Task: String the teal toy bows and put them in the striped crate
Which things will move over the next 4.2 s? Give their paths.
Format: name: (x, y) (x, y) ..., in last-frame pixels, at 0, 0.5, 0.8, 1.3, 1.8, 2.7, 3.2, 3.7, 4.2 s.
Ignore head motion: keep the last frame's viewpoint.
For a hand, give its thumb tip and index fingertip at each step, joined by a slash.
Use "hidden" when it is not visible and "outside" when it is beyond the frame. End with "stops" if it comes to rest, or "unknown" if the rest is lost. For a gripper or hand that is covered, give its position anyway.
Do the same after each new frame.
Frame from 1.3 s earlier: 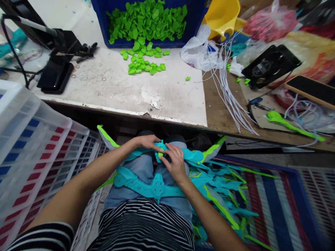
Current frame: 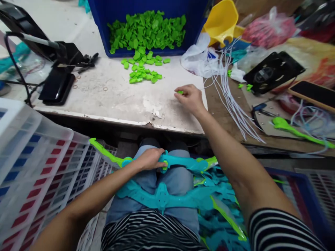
teal toy bow with green tips: (165, 162) (166, 171) (164, 163) (165, 167) stops
teal toy bow with green tips: (162, 197) (162, 197) (162, 197) (161, 199) (163, 195) (162, 190) (161, 192) stops
small green plastic cap: (165, 166) (164, 173) hidden hidden hidden hidden hidden hidden hidden
small green plastic cap: (181, 92) (190, 119) (192, 118) (189, 180) (163, 199) (160, 197) hidden hidden hidden
small green plastic cap: hidden hidden hidden hidden hidden hidden hidden (170, 97) (174, 118)
left hand: (165, 165)/(164, 153) (164, 173)/(165, 163) (160, 166)/(170, 160) (156, 217)/(163, 191) (171, 186)/(158, 188) (163, 195)/(158, 186) (159, 212)/(169, 199) (160, 190)/(159, 175) (162, 187)/(160, 186)
right hand: (175, 92)/(175, 89) (189, 120)/(188, 119) (188, 120)/(188, 119) (189, 185)/(187, 180) (165, 206)/(160, 199) (159, 195)/(164, 179) (159, 92)/(157, 87) (167, 98)/(165, 95) (173, 121)/(173, 121)

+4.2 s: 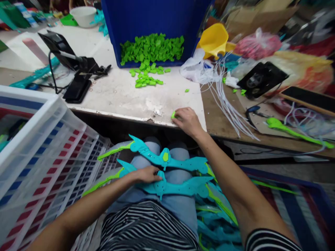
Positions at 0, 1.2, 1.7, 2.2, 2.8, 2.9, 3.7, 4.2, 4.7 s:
teal toy bow with green tips: (161, 185) (159, 185) (153, 187) (152, 186) (150, 186) stops
small green plastic cap: (173, 116) (159, 187) (155, 188) (157, 187) stops
thin white string: hidden hidden hidden hidden (224, 163) (218, 166) (213, 173) (220, 227) (141, 204)
thin white string: hidden hidden hidden hidden (248, 159) (244, 159) (226, 171) (225, 169) (225, 186)
left hand: (161, 179)/(159, 179) (163, 184)/(160, 180) (161, 185)/(154, 184) (156, 173)/(155, 166) (215, 225)/(214, 230) (217, 223)/(216, 226) (225, 228)/(229, 233) (213, 226)/(212, 231) (95, 190)/(91, 196)
right hand: (172, 118)/(172, 118) (157, 189)/(160, 175) (223, 143)/(217, 142) (240, 130)/(236, 128) (252, 243)/(248, 244) (249, 242)/(244, 241) (239, 236)/(235, 236) (242, 232)/(239, 235) outside

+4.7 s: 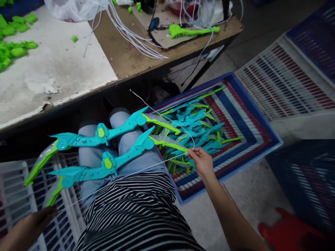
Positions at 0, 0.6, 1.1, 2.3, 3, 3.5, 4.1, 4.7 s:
teal toy bow with green tips: (102, 135) (102, 135) (102, 134) (103, 132) (107, 127) (108, 127) (104, 129) (104, 129)
thin white string: (123, 177) (141, 167) (141, 167) (141, 167) (141, 167) hidden hidden hidden
thin white string: (165, 117) (177, 114) (176, 111) (101, 129) (61, 155) (55, 153) (60, 145) (64, 144)
left hand: (56, 207)/(58, 214) (136, 156)/(140, 151) (160, 133)/(162, 134) (17, 128)/(10, 132) (43, 158)/(71, 157) outside outside outside
right hand: (187, 149)/(190, 151) (182, 130)/(183, 132) (180, 130)/(180, 134) (174, 125)/(181, 113) (90, 141)/(77, 137) (90, 135)/(87, 132) stops

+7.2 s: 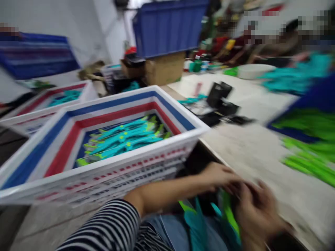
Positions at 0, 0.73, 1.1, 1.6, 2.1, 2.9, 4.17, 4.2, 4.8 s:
teal toy bow with green tips: (233, 234) outside outside outside stops
teal toy bow with green tips: (198, 234) (198, 234) (198, 234) outside outside outside outside outside outside
thin white string: hidden hidden hidden outside outside (172, 237) (174, 222) (174, 221) (194, 243)
left hand: (245, 184)/(241, 186) (246, 191)/(244, 194) (243, 194)/(246, 200) (169, 201)/(167, 202) (168, 216)/(163, 219) (177, 188)/(176, 190) (187, 188)/(184, 185) (187, 188)/(184, 185) (191, 194)/(196, 198)
right hand: (238, 183)/(245, 177) (254, 192)/(247, 193) (252, 197)/(244, 198) (188, 202)/(185, 195) (172, 200)/(173, 186) (181, 212)/(181, 197) (185, 183)/(183, 183) (186, 183)/(184, 184) (249, 183)/(244, 185)

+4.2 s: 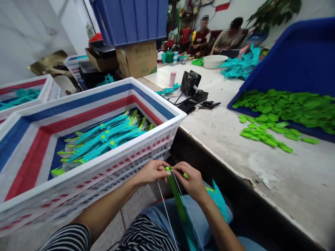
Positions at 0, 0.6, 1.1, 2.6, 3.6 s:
teal toy bow with green tips: (225, 216) (225, 216) (225, 216) (225, 216) outside
teal toy bow with green tips: (189, 234) outside hidden outside outside
thin white string: (166, 209) (186, 222) outside outside outside
left hand: (175, 174)/(172, 172) (178, 179)/(183, 181) (174, 164)/(174, 163) (174, 179)/(167, 180) (157, 174)/(160, 168)
right hand: (173, 170)/(172, 172) (223, 157)/(219, 159) (176, 174)/(171, 173) (171, 176)/(170, 176) (208, 210)/(206, 201)

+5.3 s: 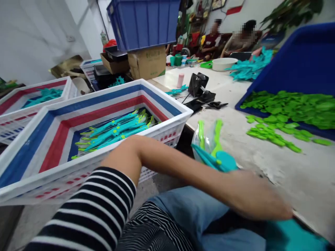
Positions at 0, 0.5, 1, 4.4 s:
teal toy bow with green tips: hidden (116, 103) (108, 120) hidden
teal toy bow with green tips: hidden (117, 105) (110, 121) hidden

